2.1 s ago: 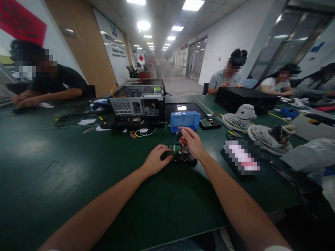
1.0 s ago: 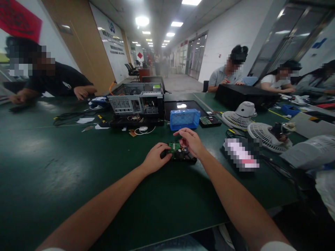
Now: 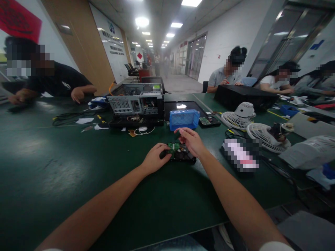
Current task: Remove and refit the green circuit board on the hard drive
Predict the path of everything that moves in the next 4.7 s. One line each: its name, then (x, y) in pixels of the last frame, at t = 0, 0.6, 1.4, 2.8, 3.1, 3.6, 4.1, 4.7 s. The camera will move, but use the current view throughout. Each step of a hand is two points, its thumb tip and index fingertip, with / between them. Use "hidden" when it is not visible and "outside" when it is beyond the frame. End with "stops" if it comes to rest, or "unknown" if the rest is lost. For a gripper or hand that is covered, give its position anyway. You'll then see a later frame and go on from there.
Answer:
small screwdriver with dark green handle: (177, 135) (178, 137) (178, 136) (182, 133) stops
left hand: (170, 155)/(171, 149) (170, 155)/(171, 149) (170, 154)/(171, 148) (128, 151)/(128, 150) (125, 146)/(125, 146) (167, 145)/(168, 145) (169, 146)/(169, 147) (169, 147)/(170, 148)
right hand: (181, 130)/(178, 130) (181, 131)/(179, 132) (183, 128)/(180, 129) (189, 125)/(184, 126) stops

